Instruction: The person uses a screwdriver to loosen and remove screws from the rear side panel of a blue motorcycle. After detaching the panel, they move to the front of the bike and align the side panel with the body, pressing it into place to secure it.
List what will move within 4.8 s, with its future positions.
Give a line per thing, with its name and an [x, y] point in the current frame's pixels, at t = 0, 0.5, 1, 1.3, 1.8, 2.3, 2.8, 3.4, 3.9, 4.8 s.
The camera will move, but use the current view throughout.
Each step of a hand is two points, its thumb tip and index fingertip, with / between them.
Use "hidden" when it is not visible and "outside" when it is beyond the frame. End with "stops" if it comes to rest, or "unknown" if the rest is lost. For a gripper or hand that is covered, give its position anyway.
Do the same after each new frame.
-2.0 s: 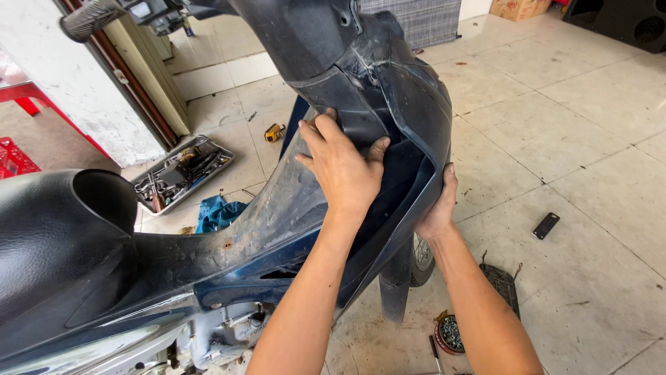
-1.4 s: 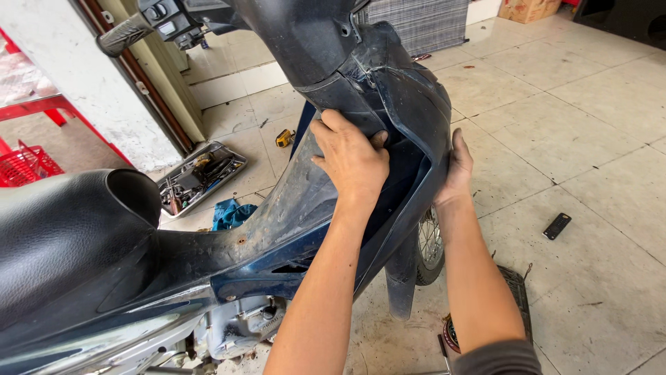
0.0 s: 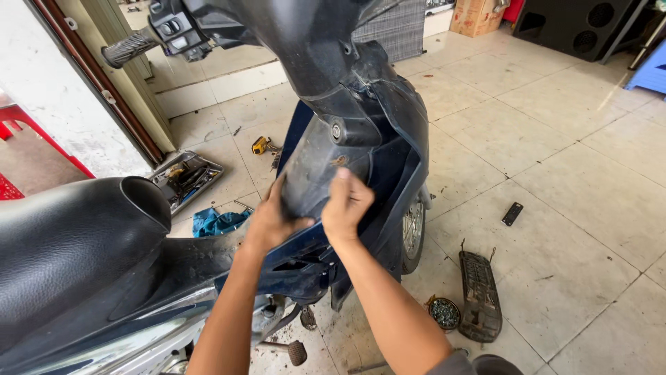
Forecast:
left hand: [313, 231]/[288, 180] [290, 251]/[271, 217] [273, 258]/[260, 224] [272, 257]/[257, 225] [307, 141]/[308, 142] [304, 128]/[307, 148] [314, 117]/[309, 140] [342, 122]/[324, 90] [337, 125]/[320, 107] [378, 141]/[314, 102]
right hand: [347, 177]/[334, 203] [251, 210]/[264, 214] [236, 178]/[255, 175] [258, 189]/[278, 186] [429, 158]/[427, 124] [424, 128]/[418, 101] [422, 126]/[416, 95] [397, 97]/[396, 76] [399, 92]/[391, 71] [407, 100]/[398, 80]

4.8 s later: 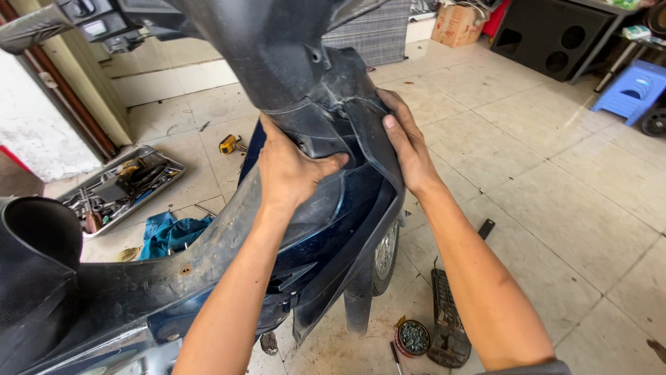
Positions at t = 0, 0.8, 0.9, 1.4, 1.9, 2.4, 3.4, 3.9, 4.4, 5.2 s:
dark blue front fairing panel: [385, 182] [386, 183] [388, 184] [392, 185] [390, 185] [389, 182] [399, 187] stops
dark metal luggage rack: [447, 321] [447, 321] [447, 321] [447, 321] [447, 321] [447, 321] [447, 321] [525, 282] outside [220, 227]
left hand: [353, 167]/[278, 113] [358, 170]/[278, 142] [357, 169]/[280, 142] [354, 174]/[284, 139] [342, 188]/[289, 138] [341, 187]/[273, 139] [312, 216]/[291, 174] [311, 221]/[268, 170] outside/[352, 345] [239, 262]/[211, 176]
right hand: [389, 122]/[380, 95] [418, 167]/[375, 171] [412, 168]/[374, 172] [406, 171]/[374, 173] [402, 180]/[373, 183] [404, 180]/[373, 180] [471, 312]/[480, 313] [499, 320]/[485, 331] [472, 355]/[440, 334] outside

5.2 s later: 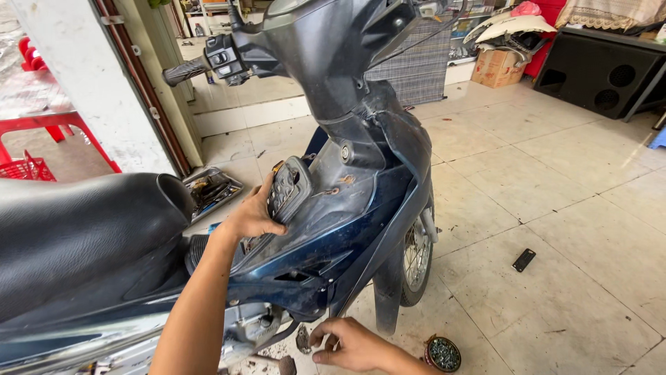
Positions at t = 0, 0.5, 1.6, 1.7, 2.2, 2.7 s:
dark metal luggage rack: [277, 206] [294, 200] [276, 233] [275, 233] [291, 199] [291, 199]
keys with teal tag: hidden hidden outside outside [417, 371] [363, 200]
left hand: [287, 236]/[272, 173] [308, 230]/[290, 167] [308, 262]/[272, 231] [309, 262]/[272, 231] [309, 270]/[276, 232] [307, 267]/[272, 226]
right hand: [314, 364]/[311, 350] [318, 363]/[314, 350] outside outside outside/[416, 369] [359, 204]/[361, 196]

